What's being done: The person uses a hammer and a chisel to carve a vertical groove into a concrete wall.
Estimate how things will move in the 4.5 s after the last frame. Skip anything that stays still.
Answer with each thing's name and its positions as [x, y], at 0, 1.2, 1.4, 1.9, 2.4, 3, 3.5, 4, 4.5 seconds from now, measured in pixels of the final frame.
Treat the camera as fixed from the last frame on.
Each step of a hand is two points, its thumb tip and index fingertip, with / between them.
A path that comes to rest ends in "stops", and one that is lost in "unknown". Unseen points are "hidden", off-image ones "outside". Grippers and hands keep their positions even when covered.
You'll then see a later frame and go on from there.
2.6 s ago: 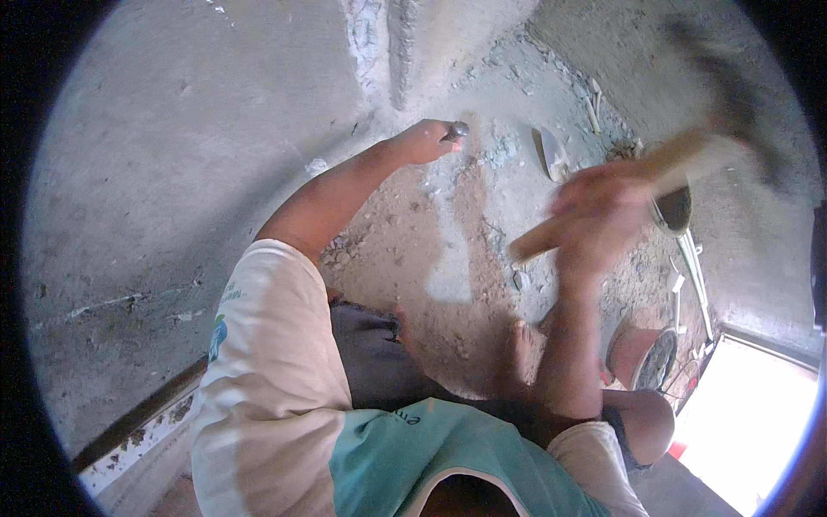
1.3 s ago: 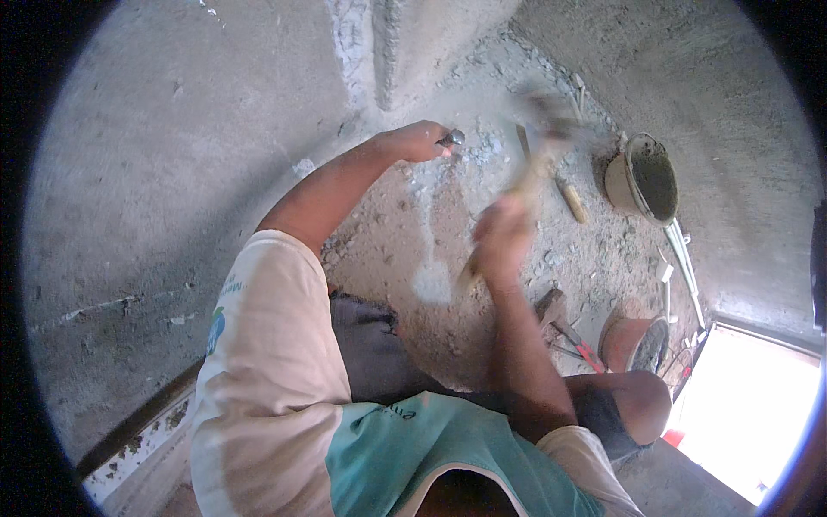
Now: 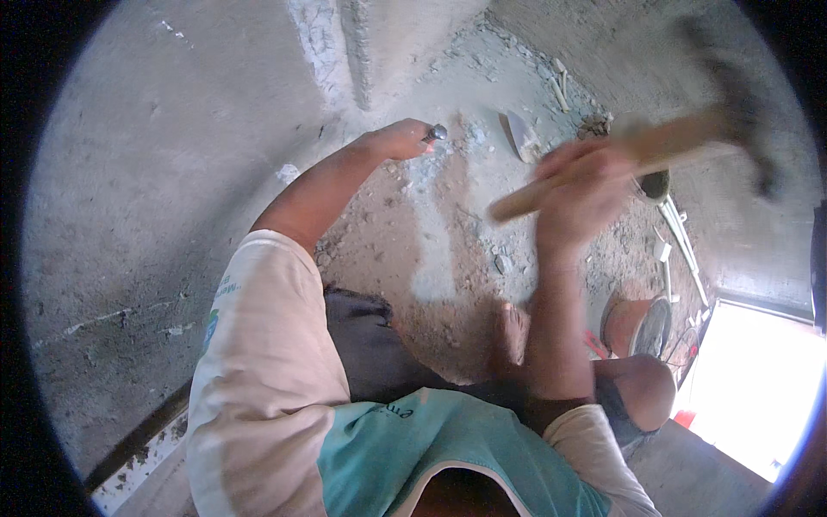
wooden-handled hammer: [653, 146] [716, 175] [481, 209] [480, 197] [670, 195] [512, 199] [636, 172] [444, 231] [506, 201]
steel chisel: [429, 136] [441, 139] [436, 148] [442, 146] [434, 145] [391, 110] [418, 139] [382, 190] [372, 207]
left hand: [430, 151]/[424, 144] [437, 156]/[438, 147] [436, 155]/[438, 146] [439, 158]/[440, 147] [434, 157]/[437, 146] [401, 121]/[397, 116] [418, 154]/[417, 150] [378, 160]/[377, 156] [362, 177]/[370, 174]
right hand: [588, 157]/[562, 160] [684, 175]/[635, 153] [487, 205]/[475, 223] [497, 203]/[488, 215] [623, 191]/[590, 186] [512, 198]/[491, 224] [641, 183]/[592, 185] [440, 230]/[438, 255] [505, 199]/[490, 224]

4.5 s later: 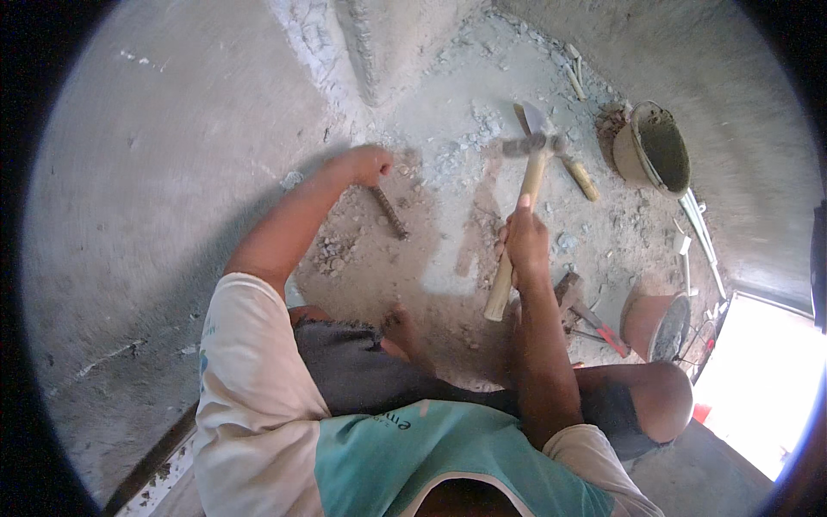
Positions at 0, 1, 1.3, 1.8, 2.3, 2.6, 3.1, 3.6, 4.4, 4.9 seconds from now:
wooden-handled hammer: [526, 202] [519, 236] [517, 219] [704, 150] [545, 154] [641, 118] [734, 120] [590, 155] [735, 128] [584, 175]
steel chisel: [385, 207] [382, 114] [392, 135] [406, 145] [410, 136] [421, 138] [420, 144] [422, 141] [423, 144] [430, 142]
left hand: [373, 176]/[382, 173] [386, 121]/[382, 114] [404, 145]/[400, 137] [413, 160]/[408, 151] [417, 152]/[408, 147] [423, 155]/[415, 147] [422, 162]/[420, 153] [424, 162]/[418, 154] [424, 160]/[421, 152] [427, 161]/[425, 151]
right hand: [525, 200]/[509, 226] [522, 220]/[508, 241] [521, 210]/[506, 234] [683, 166]/[620, 158] [546, 165]/[526, 197] [584, 139]/[553, 156] [739, 128]/[671, 111] [596, 164]/[565, 182] [735, 135]/[675, 113] [589, 178]/[558, 196]

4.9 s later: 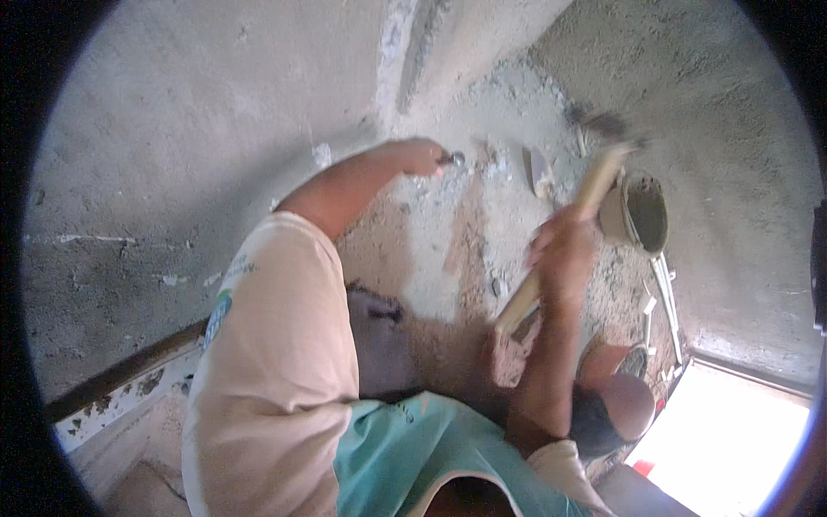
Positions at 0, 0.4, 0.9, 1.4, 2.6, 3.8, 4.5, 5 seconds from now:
wooden-handled hammer: [581, 209] [480, 223] [701, 214] [715, 209] [645, 202] [478, 259] [494, 252] [530, 197]
steel chisel: [446, 160] [448, 165] [451, 164] [444, 165] [442, 166] [425, 144] [445, 144] [450, 153]
left hand: [438, 176]/[439, 167] [443, 182]/[444, 171] [446, 177]/[446, 168] [438, 178]/[438, 168] [433, 181]/[438, 168] [436, 147]/[429, 141] [450, 161]/[439, 151] [455, 170]/[447, 160]
right hand: [586, 212]/[556, 224] [500, 226]/[487, 239] [680, 218]/[640, 190] [727, 219]/[689, 189] [647, 214]/[614, 198] [474, 255]/[465, 276] [496, 246]/[482, 267] [519, 210]/[507, 221]

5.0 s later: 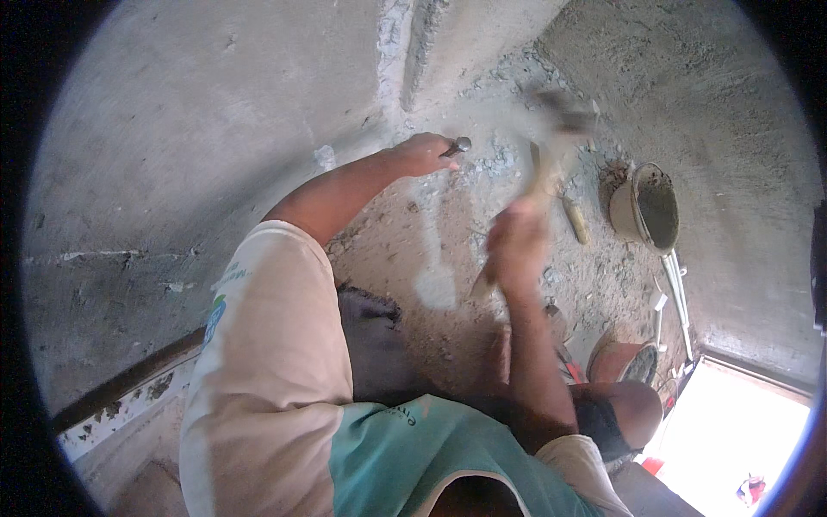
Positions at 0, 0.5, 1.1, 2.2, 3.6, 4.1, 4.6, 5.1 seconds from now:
wooden-handled hammer: [532, 194] [691, 158] [709, 180] [595, 199] [654, 162] [453, 190] [446, 217] [642, 118]
steel chisel: [451, 150] [443, 150] [451, 155] [447, 152] [397, 140] [390, 149] [405, 155] [406, 144]
left hand: [456, 167]/[448, 157] [448, 170]/[440, 157] [448, 172]/[449, 157] [445, 174]/[439, 161] [404, 156]/[401, 151] [409, 165]/[405, 160] stops
right hand: [521, 208]/[510, 218] [669, 165]/[620, 154] [703, 183]/[648, 161] [593, 207]/[562, 219] [648, 172]/[595, 163] [455, 203]/[460, 228] [441, 217]/[448, 231] [517, 154]/[515, 144]

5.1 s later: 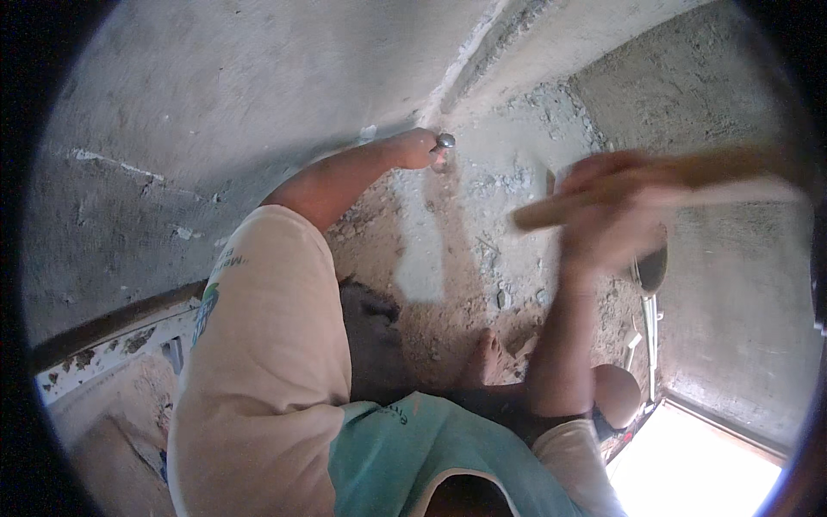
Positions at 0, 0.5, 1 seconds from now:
wooden-handled hammer: [678, 178] [720, 166] [589, 165]
right hand: [582, 182]/[569, 173] [708, 165]/[650, 152] [585, 181]/[554, 198]

